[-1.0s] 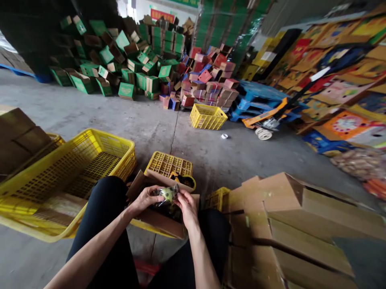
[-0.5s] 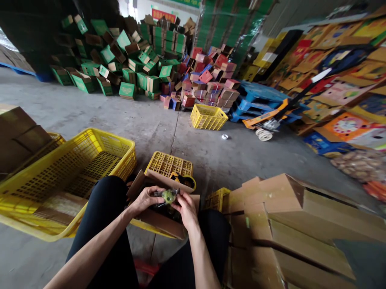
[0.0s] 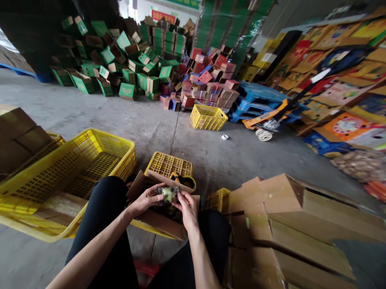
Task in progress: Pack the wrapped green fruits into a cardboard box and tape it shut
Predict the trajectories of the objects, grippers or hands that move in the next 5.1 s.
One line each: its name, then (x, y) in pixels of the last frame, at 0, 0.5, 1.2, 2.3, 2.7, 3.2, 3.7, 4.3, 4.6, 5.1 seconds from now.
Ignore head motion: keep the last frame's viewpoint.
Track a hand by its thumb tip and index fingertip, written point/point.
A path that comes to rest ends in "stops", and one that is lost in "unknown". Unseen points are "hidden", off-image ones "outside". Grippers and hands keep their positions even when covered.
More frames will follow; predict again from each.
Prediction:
left hand: (163, 196)/(166, 184) (160, 188)/(162, 186) (161, 190)/(163, 190) (162, 196)/(163, 186) (163, 199)/(163, 189) (163, 195)/(160, 188) (164, 198)/(162, 178) (164, 195)/(165, 190) (164, 195)/(162, 193) (162, 191)/(162, 190)
right hand: (178, 192)/(177, 192) (177, 196)/(177, 185) (177, 193)/(176, 193) (177, 193)/(177, 192) (169, 197)/(169, 196) (170, 194)/(169, 194) (175, 193)/(175, 189) (176, 193)/(176, 189) (173, 196)/(173, 192) (174, 194)/(174, 193)

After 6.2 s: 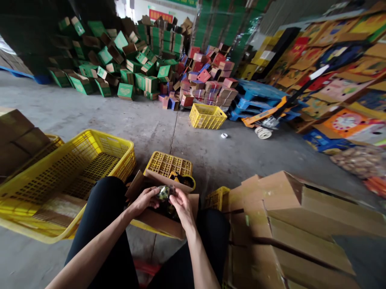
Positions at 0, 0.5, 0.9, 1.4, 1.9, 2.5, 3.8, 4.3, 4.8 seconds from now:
green fruit in clear wrapper: (164, 193) (165, 193) (163, 195) (153, 181) hidden hidden hidden hidden hidden
left hand: (160, 188)/(162, 191) (158, 186)/(159, 177) (164, 202)/(165, 184) (150, 186)/(154, 178) (146, 195)/(152, 189) (161, 190)/(166, 189) (160, 191)/(163, 183) (160, 190)/(160, 186) (161, 195)/(163, 182)
right hand: (171, 195)/(172, 187) (173, 193)/(173, 196) (171, 193)/(170, 195) (163, 204)/(157, 200) (164, 204)/(158, 203) (174, 192)/(174, 191) (177, 190)/(178, 183) (172, 196)/(171, 187) (176, 191)/(174, 189)

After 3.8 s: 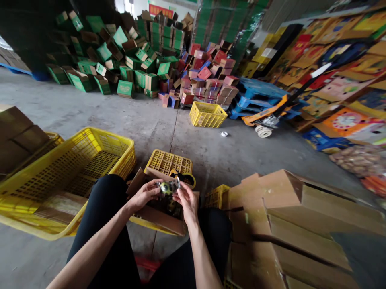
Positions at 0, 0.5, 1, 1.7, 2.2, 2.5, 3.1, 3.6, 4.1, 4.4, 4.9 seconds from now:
green fruit in clear wrapper: (166, 188) (165, 188) (168, 189) (164, 190) (166, 190) (167, 189) (165, 189) (155, 182) (149, 184) hidden hidden
left hand: (161, 189)/(163, 181) (161, 188)/(161, 184) (162, 193)/(164, 180) (160, 186)/(160, 186) (161, 194)/(164, 176) (163, 193)/(165, 183) (164, 195)/(162, 185) (159, 186)/(155, 181) (149, 186)/(150, 179) (151, 184)/(156, 180) (162, 190)/(165, 184)
right hand: (178, 188)/(179, 181) (173, 194)/(171, 185) (177, 189)/(175, 187) (170, 192)/(170, 184) (174, 191)/(173, 188) (178, 188)/(173, 190) (173, 191)/(170, 188) (175, 191)/(173, 189) (165, 204)/(158, 202) (166, 203)/(159, 197) (182, 192)/(178, 193)

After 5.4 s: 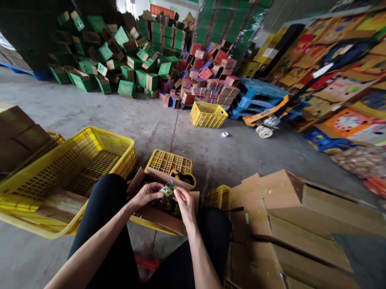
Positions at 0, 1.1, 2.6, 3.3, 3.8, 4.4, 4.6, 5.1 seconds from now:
left hand: (165, 194)/(165, 189) (162, 190)/(160, 187) (162, 190)/(164, 184) (162, 186)/(157, 190) (161, 186)/(160, 184) (163, 194)/(162, 183) stops

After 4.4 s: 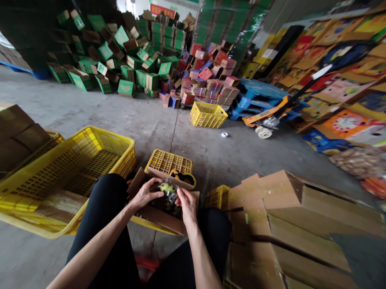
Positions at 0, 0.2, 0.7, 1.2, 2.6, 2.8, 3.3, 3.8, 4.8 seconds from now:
green fruit in clear wrapper: (167, 189) (167, 189) (166, 189) (163, 188) (151, 178) (151, 183) (151, 183) hidden hidden
green fruit in clear wrapper: hidden hidden hidden hidden hidden hidden (171, 199) (166, 191) (167, 192)
left hand: (163, 194)/(162, 183) (164, 194)/(163, 183) (164, 194)/(161, 185) (164, 189)/(159, 183) (153, 182)/(151, 176) (149, 184)/(153, 179) (150, 184)/(155, 179) (166, 198)/(168, 186) (164, 197)/(166, 186)
right hand: (178, 188)/(175, 190) (178, 188)/(175, 190) (176, 188)/(175, 187) (175, 190)/(173, 184) (169, 201)/(164, 200) (165, 205)/(163, 202) (170, 201)/(168, 205) (175, 191)/(171, 193) (175, 189)/(173, 186)

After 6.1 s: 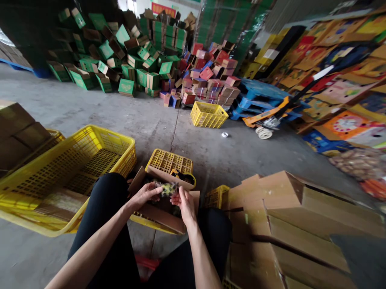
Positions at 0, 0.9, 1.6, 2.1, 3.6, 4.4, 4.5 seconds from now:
green fruit in clear wrapper: (168, 189) (167, 192) (165, 193) (159, 184) (148, 177) stops
right hand: (181, 185)/(173, 192) (177, 188)/(174, 187) (175, 189)/(173, 189) (181, 186)/(177, 185) (178, 190)/(175, 189) stops

